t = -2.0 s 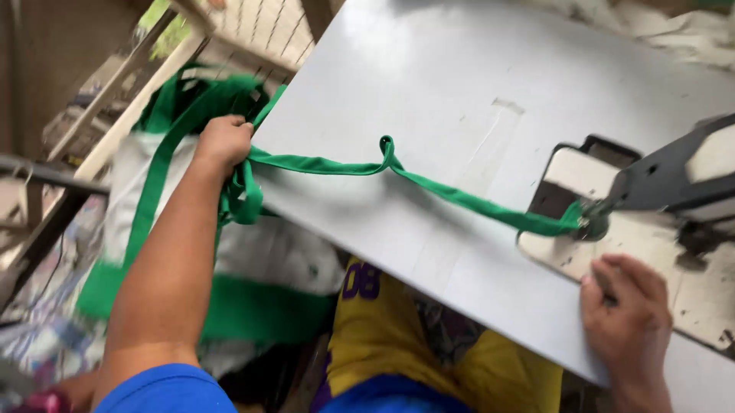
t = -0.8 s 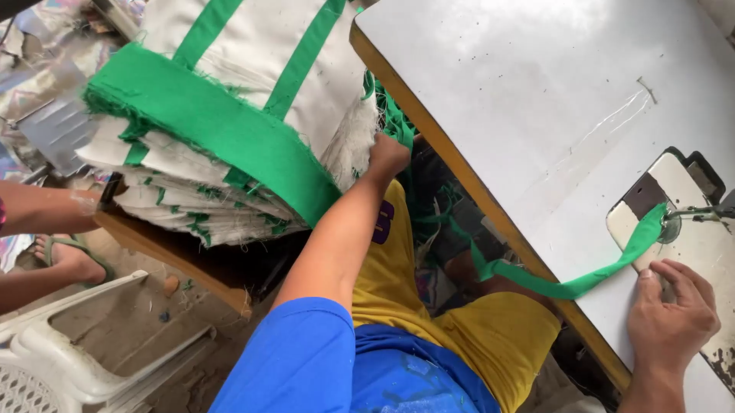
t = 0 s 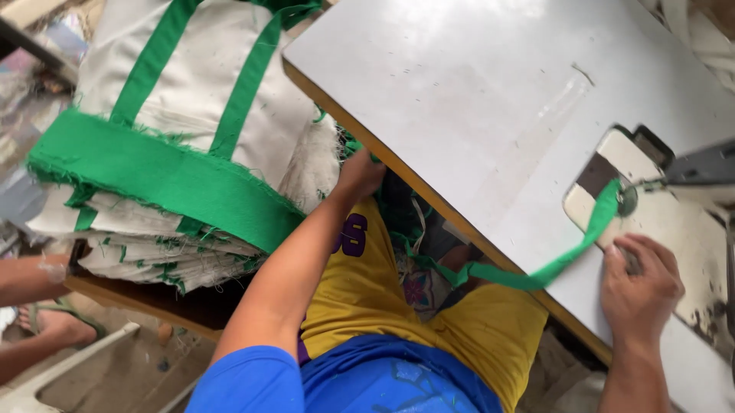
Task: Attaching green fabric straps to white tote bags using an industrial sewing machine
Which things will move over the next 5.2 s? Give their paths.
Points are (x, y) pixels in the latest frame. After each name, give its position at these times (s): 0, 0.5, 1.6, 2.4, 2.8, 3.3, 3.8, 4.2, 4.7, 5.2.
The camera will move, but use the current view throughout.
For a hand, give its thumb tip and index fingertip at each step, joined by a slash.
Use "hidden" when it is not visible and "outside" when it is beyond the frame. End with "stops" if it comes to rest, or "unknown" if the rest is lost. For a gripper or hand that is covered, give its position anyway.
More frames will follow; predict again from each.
long green fabric strap: (471, 273) (475, 265) (560, 257) (585, 257) (594, 253) (556, 275) (527, 268) (578, 252) (601, 239) (606, 224)
left hand: (379, 166)/(376, 145) (378, 163)/(363, 151) (598, 209)/(614, 203) (597, 236)/(612, 224) (612, 218)/(606, 212) (605, 215)/(603, 208) (585, 233)/(605, 209) (591, 247)/(617, 225) (597, 253)/(612, 232) (592, 251)/(608, 232)
right hand: (620, 250)/(619, 240) (613, 250)/(615, 241) (602, 236)/(597, 223) (600, 258)/(598, 235) (620, 268)/(619, 245) (457, 361)/(460, 372) (445, 334)/(445, 338) (576, 253)/(598, 229) (587, 258)/(602, 236) (584, 257)/(596, 237)

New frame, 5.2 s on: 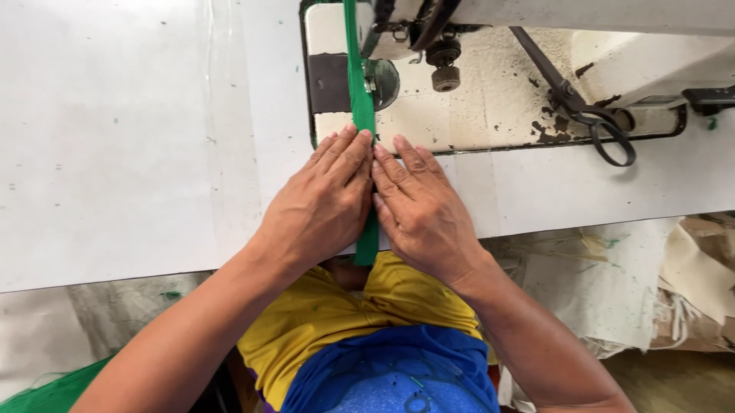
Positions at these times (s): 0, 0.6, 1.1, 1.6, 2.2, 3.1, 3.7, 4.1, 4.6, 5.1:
long green fabric strap: (366, 143) (367, 125) (367, 124) (365, 122) (366, 127) (365, 126) (364, 123) (366, 132) (367, 125) (357, 141)
left hand: (373, 185)/(375, 149) (372, 183)/(375, 148) (372, 183)/(375, 148) (371, 183)/(374, 148) (373, 180)/(374, 148) (372, 179)/(374, 148) (373, 177)/(375, 147) (369, 151)/(371, 126) (372, 131)/(371, 119) (357, 66)/(360, 74)
right hand: (374, 194)/(371, 162) (374, 192)/(373, 160) (375, 191)/(373, 159) (375, 190)/(372, 160) (374, 192)/(371, 161) (375, 191)/(372, 161) (374, 190)/(372, 160) (370, 189)/(375, 152) (368, 193)/(383, 154) (368, 239)/(336, 231)

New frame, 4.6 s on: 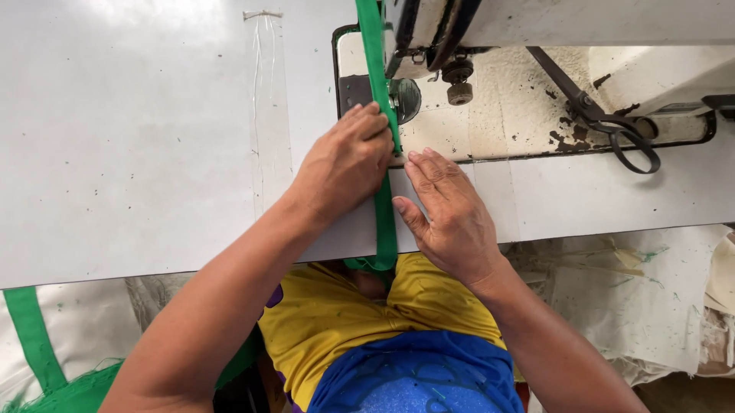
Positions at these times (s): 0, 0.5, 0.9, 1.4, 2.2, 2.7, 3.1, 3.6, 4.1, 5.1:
long green fabric strap: (390, 138) (381, 152) (384, 135) (393, 138) (394, 141) (394, 131) (392, 134) (391, 132) (394, 137) (397, 175)
left hand: (396, 143)/(395, 133) (382, 86)/(384, 93) (388, 130)/(391, 124) (397, 150)/(392, 126) (393, 150)/(400, 126) (396, 132)/(389, 106) (352, 101)/(350, 102) (398, 150)/(391, 127) (396, 147)/(390, 123) (400, 133)/(396, 98)
right hand: (392, 199)/(405, 164) (391, 241)/(362, 234) (382, 224)/(368, 211) (394, 220)/(387, 206) (395, 215)/(393, 208) (400, 214)/(395, 208) (397, 215)/(395, 210) (400, 205)/(397, 197) (401, 205)/(395, 196) (283, 316)/(276, 316)

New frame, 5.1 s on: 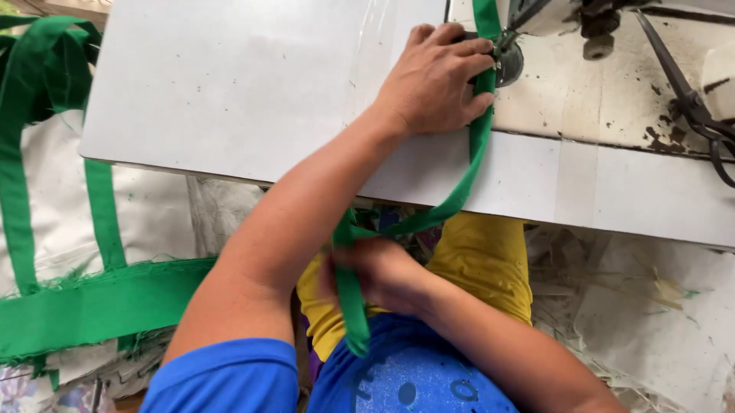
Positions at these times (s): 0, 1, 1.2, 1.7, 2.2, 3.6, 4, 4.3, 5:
long green fabric strap: (479, 138) (474, 142) (477, 130) (483, 73) (481, 106) (487, 118) (479, 116) (472, 133) (471, 129)
left hand: (492, 96)/(493, 62) (426, 205)/(426, 198) (449, 143)/(472, 125) unknown
right hand: (334, 254)/(325, 254) (413, 323)/(384, 303) (451, 309)/(470, 283) (478, 123)/(453, 107) (467, 191)/(457, 162) (481, 217)/(466, 196) (468, 205)/(457, 182) (462, 156)/(476, 108) (469, 155)/(469, 120)

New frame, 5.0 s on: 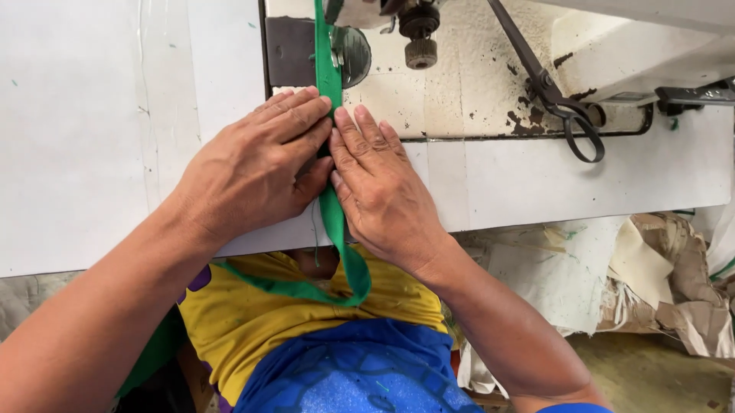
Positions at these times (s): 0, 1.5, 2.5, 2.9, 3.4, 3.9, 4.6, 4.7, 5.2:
long green fabric strap: (330, 143) (332, 175) (335, 191) (334, 190) (331, 191) (335, 194) (336, 130) (335, 126) (336, 99)
left hand: (331, 151)/(336, 113) (345, 157)/(334, 123) (342, 178)/(345, 123) (342, 171)/(346, 122) (335, 156)/(346, 124) (340, 158)/(351, 116) (333, 84)/(295, 26) (360, 51)/outside (346, 232)/(336, 242)
right hand: (338, 171)/(329, 129) (352, 373)/(343, 348) (337, 180)/(336, 141) (339, 176)/(338, 138) (340, 175)/(337, 139) (344, 170)/(343, 136) (367, 179)/(341, 148) (368, 178)/(341, 147) (380, 126)/(350, 85)

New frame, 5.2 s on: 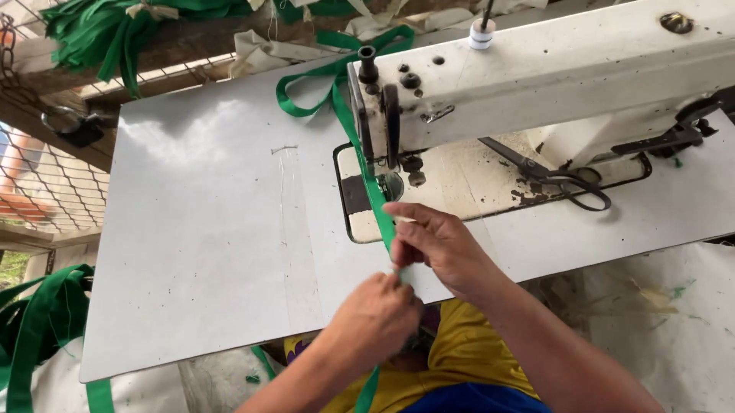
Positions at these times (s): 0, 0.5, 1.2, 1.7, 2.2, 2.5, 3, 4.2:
large black scissors: (540, 173) (540, 173) (509, 200) (502, 218) (493, 211) (500, 200) (520, 188) (518, 184)
left hand: (407, 304)/(401, 313) (442, 323)/(457, 297) (396, 215)/(394, 218) (391, 216)/(390, 219) (385, 201)/(386, 204) (377, 197)/(380, 197) (376, 193)/(375, 201) (373, 192)/(373, 192)
right hand: (407, 226)/(388, 209) (476, 308)/(481, 327) (466, 205)/(474, 204) (444, 220)/(460, 226) (437, 216)/(459, 214) (441, 195)/(458, 201) (440, 159)/(453, 166) (402, 183)/(394, 177)

